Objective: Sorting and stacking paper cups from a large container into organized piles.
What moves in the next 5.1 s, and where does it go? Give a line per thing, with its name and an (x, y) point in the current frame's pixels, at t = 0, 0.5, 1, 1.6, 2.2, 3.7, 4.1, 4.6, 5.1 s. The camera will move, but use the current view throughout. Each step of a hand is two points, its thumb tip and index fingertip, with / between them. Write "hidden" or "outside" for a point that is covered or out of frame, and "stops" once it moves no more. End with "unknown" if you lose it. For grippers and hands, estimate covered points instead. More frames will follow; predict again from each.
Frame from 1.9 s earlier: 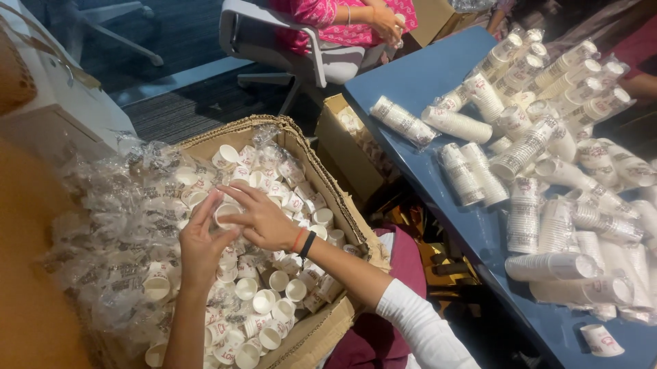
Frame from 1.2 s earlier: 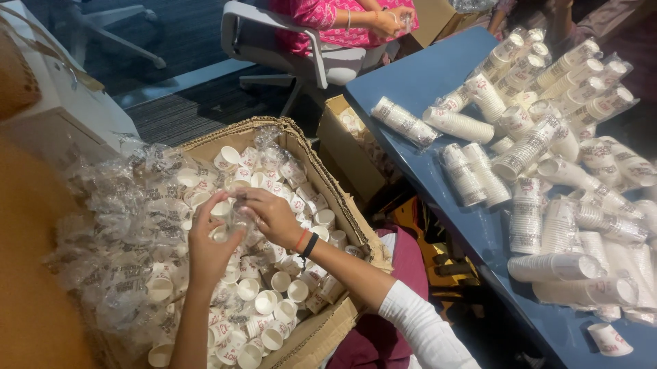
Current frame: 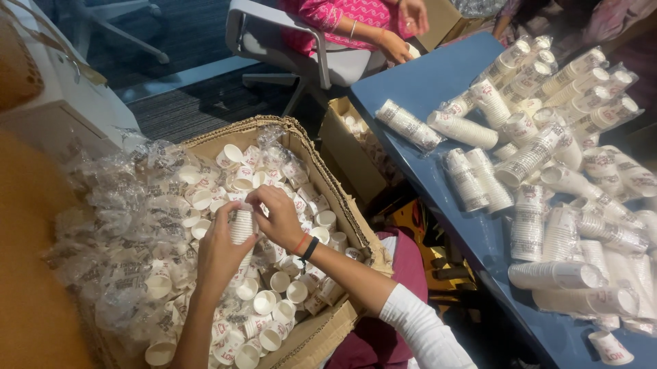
first tall stack of paper cups in clear wrap: (241, 230) (237, 232) (241, 233) (224, 220) (240, 255) (609, 177) stops
left hand: (255, 235)/(234, 202) (253, 231)/(233, 206) (255, 232)/(234, 214) (212, 212)/(204, 213) (211, 215)/(199, 209) (190, 214)/(189, 209) (197, 214)/(197, 210) (206, 214)/(207, 211) (248, 229)/(231, 206)
right hand: (257, 209)/(250, 199) (244, 214)/(240, 180) (246, 213)/(235, 187) (232, 230)/(226, 210) (254, 267)/(247, 249) (268, 200)/(251, 214) (255, 268)/(232, 236) (251, 271)/(239, 259) (253, 201)/(245, 203)

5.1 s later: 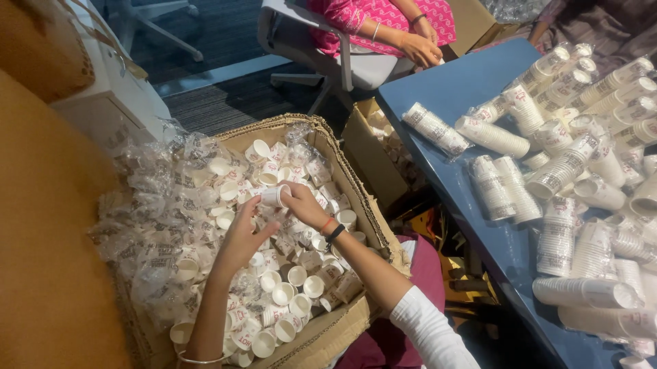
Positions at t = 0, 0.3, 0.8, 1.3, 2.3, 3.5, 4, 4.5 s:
second stack of white paper cups: (271, 196) (266, 214) (245, 195) (230, 206) (241, 208) (254, 215) (264, 216) (251, 206)
left hand: (272, 220)/(257, 197) (274, 228)/(265, 193) (256, 206)/(243, 195) (216, 192)/(225, 178) (238, 195)/(249, 189) (270, 225)/(259, 199) (277, 230)/(267, 199) (254, 205)/(250, 185)
right hand: (279, 194)/(270, 195) (272, 219)/(273, 223) (283, 186)/(286, 177) (261, 275)/(239, 245) (300, 254)/(301, 238) (308, 223)/(293, 222) (274, 215)/(278, 220) (266, 322)/(242, 311)

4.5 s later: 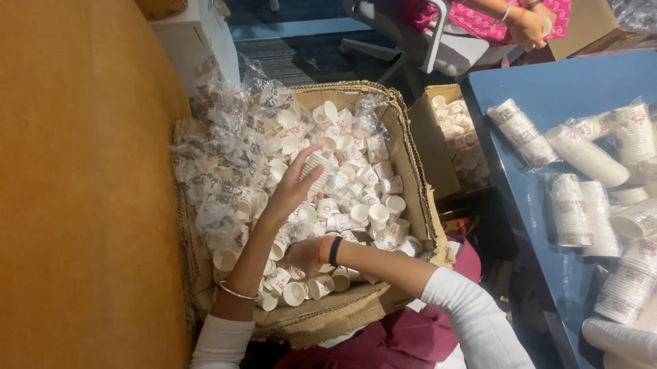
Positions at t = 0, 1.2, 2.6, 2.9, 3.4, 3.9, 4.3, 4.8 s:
second stack of white paper cups: (316, 169) (311, 176) (322, 193) (323, 193) (320, 176) (324, 173) (318, 172) (312, 173)
few nested paper cups with red print: hidden (310, 244) (319, 161) (318, 165) hidden hidden hidden hidden
short stack of white paper cups: hidden hidden (354, 155) (347, 160) (354, 148) (338, 151) hidden hidden
left hand: (320, 169)/(319, 148) (322, 179)/(319, 164) (334, 198)/(321, 171) (334, 192)/(329, 179) (326, 184)/(319, 163) (331, 186)/(321, 155) (325, 178)/(314, 145) (317, 169)/(306, 144)
right hand: (299, 282)/(279, 266) (331, 251)/(312, 243) (333, 169)/(332, 149) (324, 175)/(322, 153) (336, 162)/(339, 157) (333, 160)/(342, 132) (347, 152)/(325, 148) (311, 202)/(323, 136)

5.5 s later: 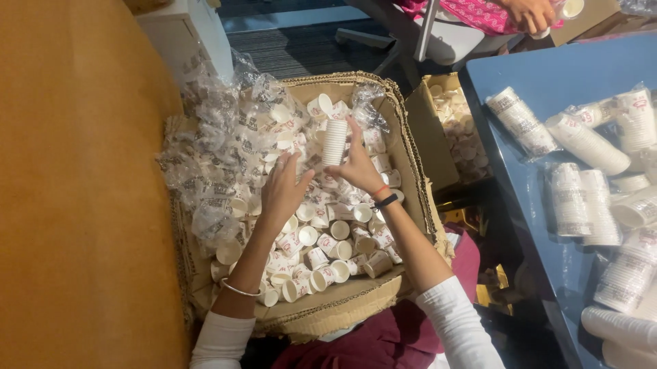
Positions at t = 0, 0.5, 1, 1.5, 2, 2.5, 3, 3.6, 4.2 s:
second stack of white paper cups: (334, 149) (328, 160) (346, 155) (343, 160) (349, 148) (351, 144) (359, 130) (348, 135) (349, 136)
clear printed plastic sleeve: hidden hidden (317, 175) (318, 177) (322, 187) (319, 190) (319, 191) (324, 199) (328, 199)
left hand: (311, 172)/(297, 151) (309, 171)/(297, 148) (309, 167)/(306, 161) (307, 169)/(310, 162) (301, 165)/(310, 165) (296, 157)/(319, 166) (312, 172)/(320, 169) (317, 184)/(326, 186) (316, 191)/(327, 171)
right hand: (325, 172)/(348, 115) (331, 181)/(335, 126) (354, 176)/(348, 116) (354, 185)/(348, 120) (354, 170)/(359, 110) (356, 164)/(364, 108) (356, 142)/(380, 109) (346, 150)/(371, 111) (347, 152)/(374, 110)

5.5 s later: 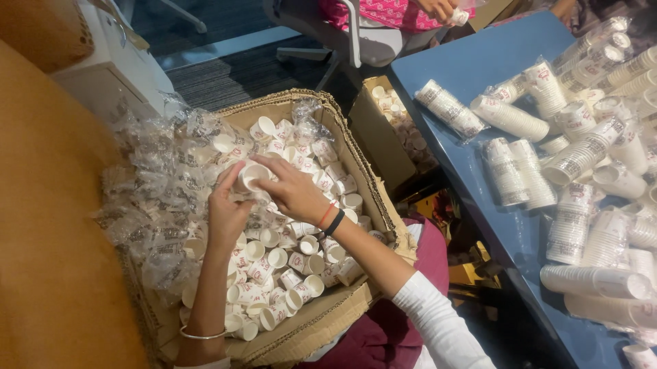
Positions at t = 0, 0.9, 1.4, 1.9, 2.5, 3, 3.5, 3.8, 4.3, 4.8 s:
second stack of white paper cups: (254, 181) (254, 194) (275, 191) (262, 194) (256, 195) (257, 197) (238, 197) (259, 226) hidden hidden
clear printed plastic sleeve: (262, 205) (257, 204) (275, 195) (262, 199) (256, 198) (257, 200) (238, 199) (254, 226) hidden hidden
left hand: (256, 199)/(245, 160) (258, 198)/(254, 166) (292, 211)/(266, 165) (278, 203)/(258, 165) (272, 198)/(251, 167) (275, 204)/(258, 179) (217, 177)/(216, 180) (177, 179)/(205, 183) (186, 181)/(211, 182) (197, 177)/(221, 181)
right hand: (267, 189)/(254, 182) (270, 190)/(262, 176) (279, 173)/(275, 167) (270, 187)/(262, 176) (266, 188)/(266, 184) (261, 192)/(252, 167) (254, 223)/(246, 191) (285, 236)/(277, 223) (335, 190)/(282, 160) (267, 221)/(261, 198)

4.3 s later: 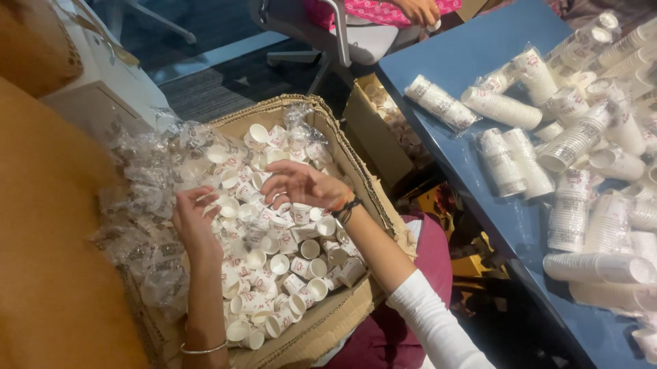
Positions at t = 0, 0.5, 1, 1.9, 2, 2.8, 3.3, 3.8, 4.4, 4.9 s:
third stack of white paper cups: hidden hidden hidden hidden hidden (254, 210) (254, 209) (262, 205) (268, 224) (252, 216)
left hand: (179, 193)/(204, 194) (189, 189)/(214, 192) (193, 190)/(218, 191) (206, 191)/(226, 193) (224, 193)/(237, 193) (269, 213)/(250, 210) (267, 216)/(252, 200) (272, 209)/(263, 195) (286, 230)/(271, 220) (266, 218)/(248, 210)
right hand: (326, 195)/(273, 168) (263, 229)/(256, 206) (281, 257)/(249, 225) (289, 252)/(261, 229) (290, 253)/(272, 235) (270, 205)/(277, 214) (275, 182)/(282, 192) (272, 203)/(274, 197) (270, 219)/(276, 209) (290, 269)/(272, 246)

